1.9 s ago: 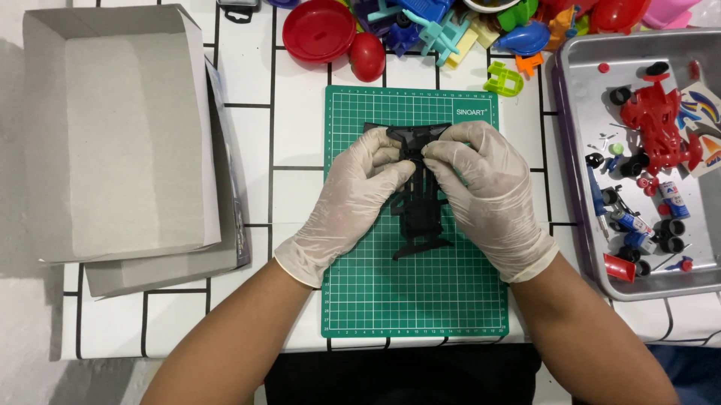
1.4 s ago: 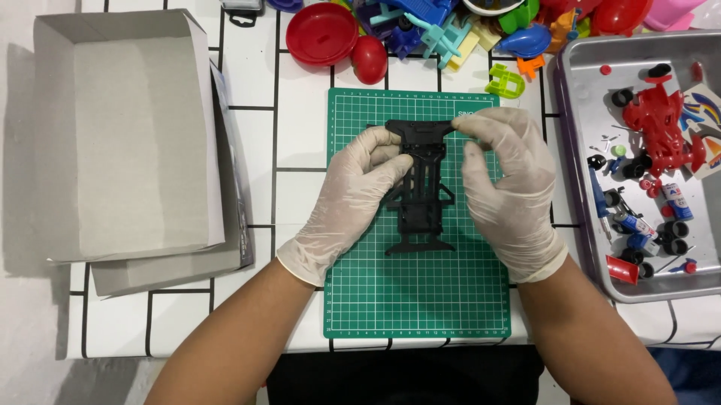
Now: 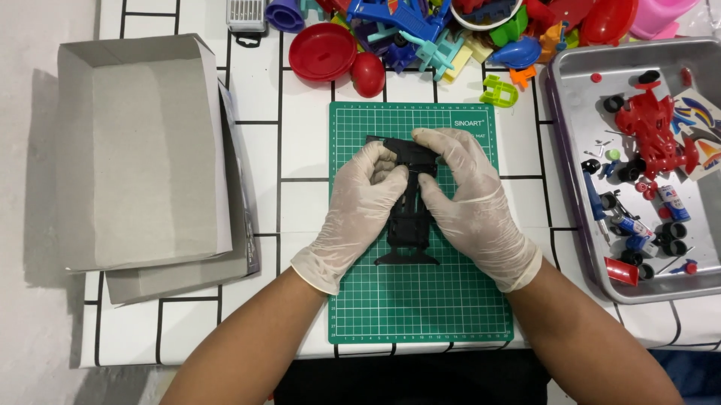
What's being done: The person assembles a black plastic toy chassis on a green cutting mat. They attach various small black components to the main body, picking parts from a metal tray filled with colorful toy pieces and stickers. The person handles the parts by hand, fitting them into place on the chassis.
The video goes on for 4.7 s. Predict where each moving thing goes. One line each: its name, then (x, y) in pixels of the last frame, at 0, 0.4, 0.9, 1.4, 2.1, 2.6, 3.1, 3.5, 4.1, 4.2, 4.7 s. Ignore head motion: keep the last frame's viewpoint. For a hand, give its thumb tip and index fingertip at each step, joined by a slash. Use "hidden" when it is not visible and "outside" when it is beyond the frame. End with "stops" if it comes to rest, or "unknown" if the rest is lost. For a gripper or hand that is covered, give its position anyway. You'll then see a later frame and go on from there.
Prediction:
black toy car chassis: (410, 202) (408, 200) (408, 201) (406, 201) (404, 186) (342, 144) (353, 148) (369, 156) (379, 162) (382, 164) (399, 176)
small black plastic cover piece: (377, 139) (377, 139) (377, 139) (377, 139) (377, 139) (377, 139) (407, 132) (442, 111) (440, 106) (446, 107) (447, 130)
left hand: (405, 171)/(406, 164) (399, 168)/(400, 163) (410, 168)/(407, 162) (399, 164)/(405, 164) (405, 160)/(401, 130) (316, 124)/(313, 95) (328, 129)/(330, 104) (349, 136)/(354, 114) (360, 136)/(363, 118) (360, 140)/(365, 121) (385, 151)/(391, 130)
right hand: (426, 177)/(416, 135) (441, 162)/(433, 124) (435, 161)/(428, 137) (435, 160)/(432, 135) (440, 140)/(443, 106) (397, 158)/(396, 122) (414, 140)/(414, 128) (429, 131)/(443, 116) (444, 125)/(446, 111) (445, 126)/(445, 105) (437, 145)/(442, 115)

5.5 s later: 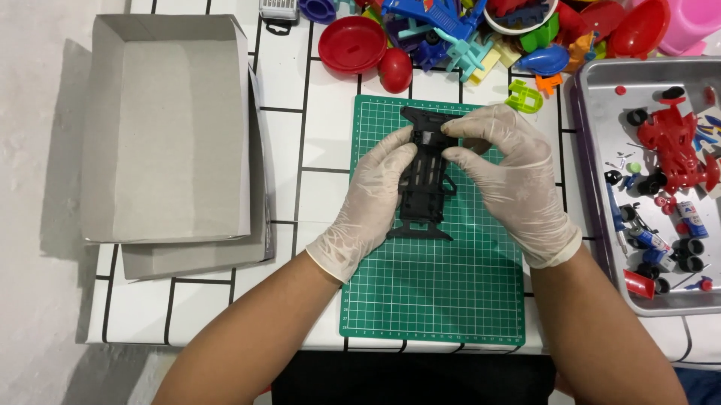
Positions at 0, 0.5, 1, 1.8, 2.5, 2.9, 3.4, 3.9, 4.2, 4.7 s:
left hand: (413, 145)/(421, 130) (418, 143)/(422, 126) (418, 143)/(424, 125) (425, 142)/(427, 132) (426, 138)/(425, 133) (424, 139)/(422, 131) (424, 140)/(423, 135) (423, 143)/(424, 153) (424, 144)/(421, 145) (417, 145)/(413, 139)
right hand: (438, 151)/(446, 127) (436, 150)/(444, 128) (434, 150)/(442, 126) (437, 154)/(442, 135) (443, 153)/(441, 136) (440, 151)/(438, 136) (443, 151)/(437, 137) (443, 155)/(437, 142) (436, 152)/(432, 137) (495, 126)/(493, 118)

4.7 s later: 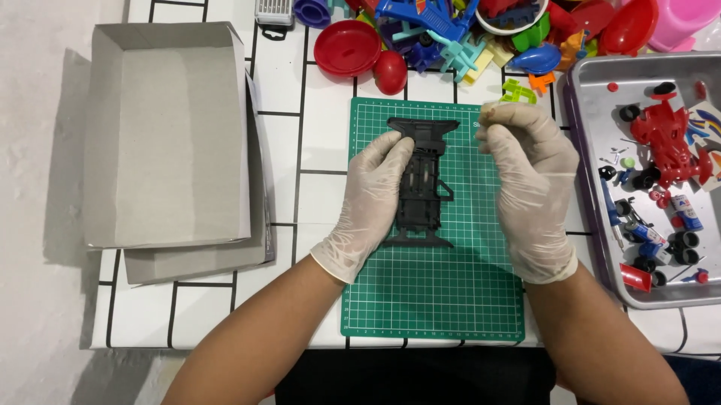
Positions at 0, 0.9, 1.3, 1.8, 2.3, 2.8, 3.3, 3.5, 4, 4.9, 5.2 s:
black toy car chassis: (420, 181) (435, 176) (438, 172) (438, 176) (436, 186) (425, 185) (431, 195) (431, 195) (431, 195) (419, 178) (420, 170)
small black plastic cover piece: (426, 146) hidden hidden hidden (437, 149) (426, 150) (439, 160) (439, 161) (440, 160) (426, 143) (425, 131)
left hand: (412, 145)/(409, 140) (421, 155)/(427, 143) (431, 162)/(430, 143) (436, 164)/(436, 147) (424, 151)/(423, 146) (413, 144)/(409, 144) (433, 150)/(432, 153) (424, 149)/(430, 157) (434, 161)/(437, 155) (412, 142)/(412, 133) (407, 134)/(409, 122)
right hand: (488, 125)/(486, 118) (456, 159)/(461, 147) (453, 162)/(457, 147) (447, 167)/(453, 151) (449, 148)/(448, 146) (464, 141)/(477, 114) (440, 178)/(433, 140) (443, 177)/(437, 142) (447, 171)/(441, 144) (485, 138)/(489, 105) (451, 140)/(438, 139)

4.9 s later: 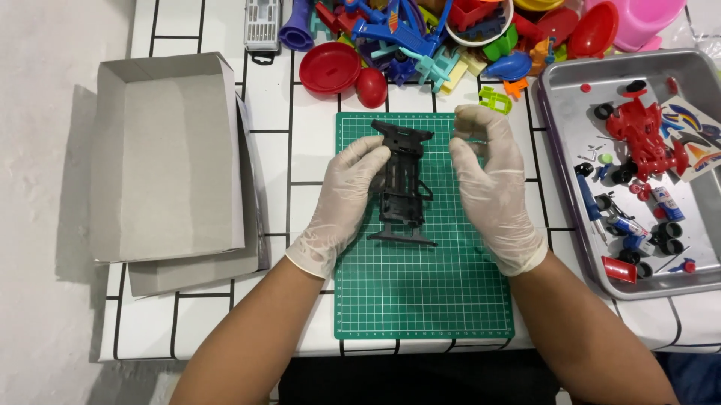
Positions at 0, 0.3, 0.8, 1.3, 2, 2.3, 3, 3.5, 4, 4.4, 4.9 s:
black toy car chassis: (401, 183) (401, 175) (396, 176) (394, 176) (396, 175) (398, 173) (401, 173) (400, 171) (388, 166) (386, 164) (390, 169)
small black plastic cover piece: (404, 150) (403, 139) (400, 138) (397, 138) (399, 137) (401, 135) (403, 135) (403, 136) (391, 131) stops
left hand: (390, 149)/(391, 141) (386, 142)/(389, 132) (389, 142)/(393, 135) (385, 143)/(391, 138) (384, 142)/(390, 137) (389, 139)/(393, 131) (389, 141)/(392, 128) (403, 143)/(420, 116) (380, 140)/(397, 118) (376, 140)/(397, 117) (379, 145)/(401, 122)
right hand: (457, 141)/(458, 111) (428, 146)/(417, 146) (408, 162)/(408, 157) (409, 164)/(391, 146) (415, 164)/(396, 152) (413, 159)/(392, 150) (420, 160)/(409, 160) (420, 160)/(419, 166) (447, 144)/(431, 167) (463, 140)/(458, 172) (501, 138)/(498, 169)

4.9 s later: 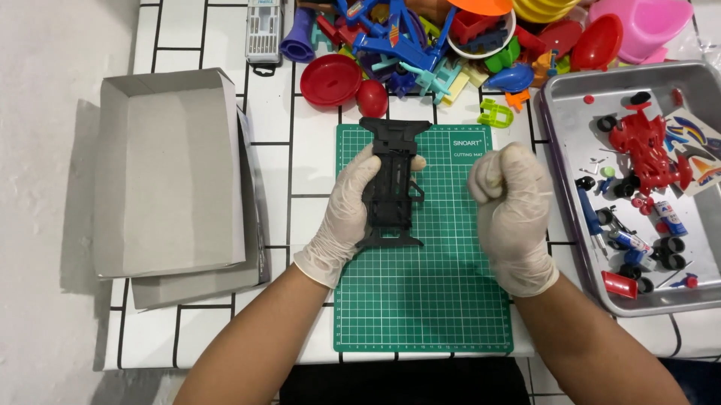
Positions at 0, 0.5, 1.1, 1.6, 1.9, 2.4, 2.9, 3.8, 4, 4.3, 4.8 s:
small black plastic cover piece: (394, 147) (393, 149) (391, 144) (395, 147) (395, 146) (396, 146) (389, 140) (379, 137) stops
small metal contact clip: hidden hidden hidden hidden hidden (587, 173) (573, 181) (399, 201) (396, 196) (395, 193) (391, 199)
left hand: (381, 160)/(404, 136) (375, 160)/(407, 143) (374, 157)/(400, 139) (379, 157)/(404, 140) (381, 156)/(404, 137) (380, 157)/(405, 138) (374, 153)/(399, 135) (367, 152)/(387, 126) (371, 153)/(391, 130) stops
right hand: (504, 154)/(500, 186) outside/(694, 200) (681, 268)/(682, 261) (655, 234)/(643, 208) (625, 185)/(612, 169) (597, 174)/(590, 169) (578, 192)/(575, 170) (400, 205)/(401, 196) (400, 200)/(400, 195) (401, 197)/(402, 192) (396, 197)/(395, 191)

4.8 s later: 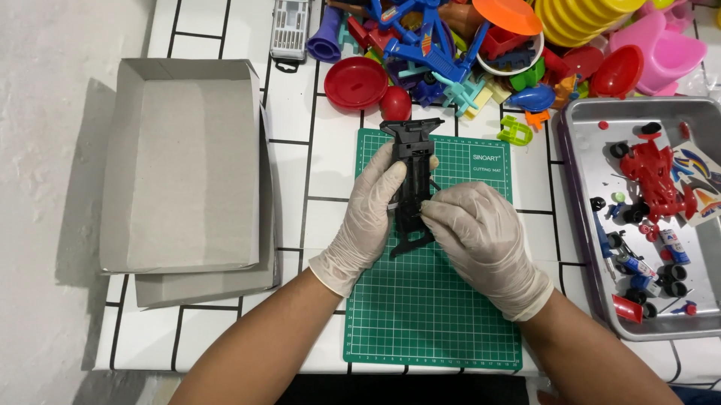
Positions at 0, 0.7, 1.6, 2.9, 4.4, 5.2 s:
red toy car body shell: (656, 179) (656, 179) (656, 179) (656, 179) (640, 150) (611, 157)
left hand: (404, 164)/(424, 144) (407, 166)/(429, 147) (393, 161)/(410, 137) (405, 168)/(424, 147) (396, 165)/(414, 151) (397, 165)/(415, 151)
right hand: (423, 209)/(424, 203) (423, 215)/(422, 209) (404, 257)/(421, 183) (706, 218)/(710, 204) (652, 184)/(658, 152) (634, 253)/(639, 258)

